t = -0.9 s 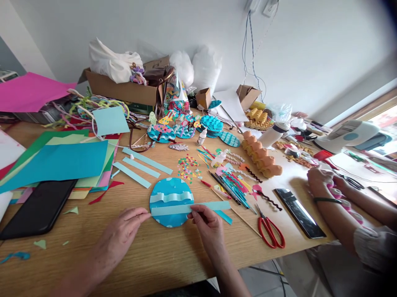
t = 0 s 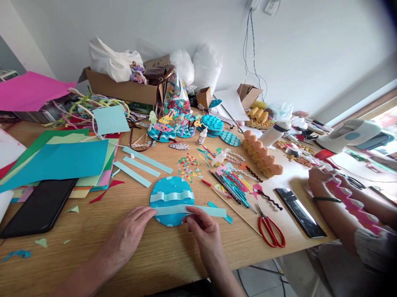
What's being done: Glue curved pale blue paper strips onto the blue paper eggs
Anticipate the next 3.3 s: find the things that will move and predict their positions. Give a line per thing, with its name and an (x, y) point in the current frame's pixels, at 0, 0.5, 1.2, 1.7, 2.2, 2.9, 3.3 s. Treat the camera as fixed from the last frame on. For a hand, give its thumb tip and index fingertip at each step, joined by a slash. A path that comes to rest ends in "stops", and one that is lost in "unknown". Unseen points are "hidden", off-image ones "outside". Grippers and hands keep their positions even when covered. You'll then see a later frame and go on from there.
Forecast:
long pale blue paper strip: (189, 210) (184, 213) (181, 208) (181, 207) (184, 207) stops
left hand: (143, 218)/(157, 212) (143, 219)/(156, 213) (140, 223)/(166, 210) stops
right hand: (188, 217)/(186, 209) (179, 222)/(177, 214) (178, 218)/(169, 213) (180, 215)/(173, 212) (183, 215)/(176, 211) (183, 215)/(177, 211) (188, 213)/(182, 208)

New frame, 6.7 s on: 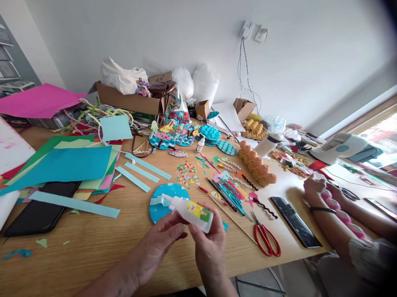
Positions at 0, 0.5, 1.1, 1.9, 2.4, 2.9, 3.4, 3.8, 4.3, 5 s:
glue bottle with yellow label: (191, 213) (176, 209) (161, 208) (156, 209) (155, 210) (155, 211) (159, 207) (156, 207) stops
left hand: (182, 229)/(190, 218) (152, 247)/(167, 236) (156, 245)/(169, 231) (156, 244)/(168, 231) (157, 245)/(168, 233) (156, 247)/(167, 235) stops
right hand: (190, 222)/(199, 208) (173, 214)/(177, 202) (156, 211)/(162, 208) (153, 208)/(157, 210) (153, 207)/(154, 211) (153, 210)/(154, 213) (155, 209)/(157, 204) (151, 211)/(153, 206) (151, 211)/(153, 207) (153, 209)/(154, 210)

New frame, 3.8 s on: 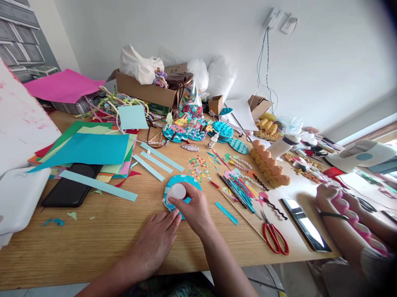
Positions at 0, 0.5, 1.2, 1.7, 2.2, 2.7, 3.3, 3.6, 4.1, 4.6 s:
right hand: (170, 198)/(171, 194) (170, 198)/(171, 195) (171, 196)/(172, 197) (172, 197)/(170, 201) (172, 197)/(170, 202) (171, 198)/(171, 196) (170, 199)/(170, 198) (172, 197)/(173, 200) (173, 197)/(174, 203) (170, 197)/(170, 197)

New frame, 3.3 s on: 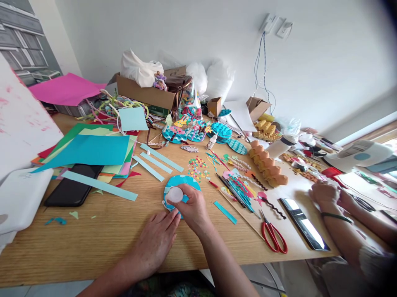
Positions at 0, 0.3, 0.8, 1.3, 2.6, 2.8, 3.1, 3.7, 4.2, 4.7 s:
right hand: (170, 198)/(170, 197) (171, 196)/(172, 199) (172, 196)/(173, 202) (169, 197)/(169, 197) (174, 194)/(178, 196) (174, 194)/(178, 197) (173, 194)/(177, 197) (169, 198)/(170, 195) (170, 197)/(171, 193) (172, 197)/(172, 198)

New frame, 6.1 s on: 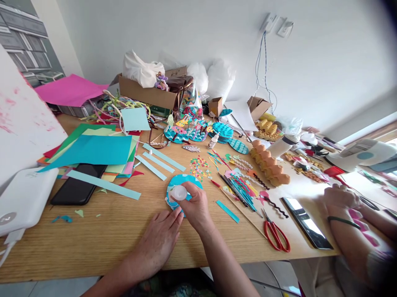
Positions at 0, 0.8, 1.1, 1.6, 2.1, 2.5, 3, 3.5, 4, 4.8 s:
glue bottle with yellow label: (178, 195) (177, 195) (176, 195) (177, 195) (182, 191) (185, 188) (188, 189) (185, 191) (183, 193) (181, 193)
right hand: (175, 193)/(176, 198) (174, 193)/(176, 199) (173, 192)/(177, 200) (174, 195)/(176, 198) (176, 192)/(178, 188) (179, 189)/(182, 185) (182, 189)/(183, 182) (178, 201)/(183, 189) (176, 201)/(178, 190) (173, 200)/(178, 195)

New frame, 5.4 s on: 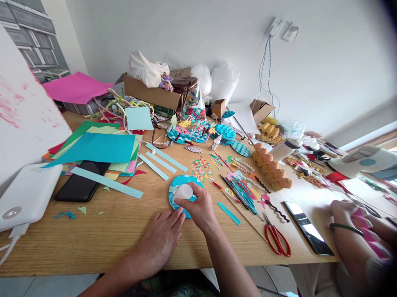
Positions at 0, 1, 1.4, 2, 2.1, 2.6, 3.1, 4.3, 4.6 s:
glue bottle with yellow label: (183, 194) (181, 196) (182, 195) (182, 196) (182, 195) (185, 195) (189, 193) (197, 199) (197, 197)
right hand: (174, 198)/(179, 197) (174, 199)/(179, 200) (174, 200)/(180, 200) (174, 200)/(179, 199) (174, 200)/(179, 199) (176, 199)/(181, 198) (180, 198)/(185, 193) (187, 203)/(191, 199) (189, 200)/(192, 197)

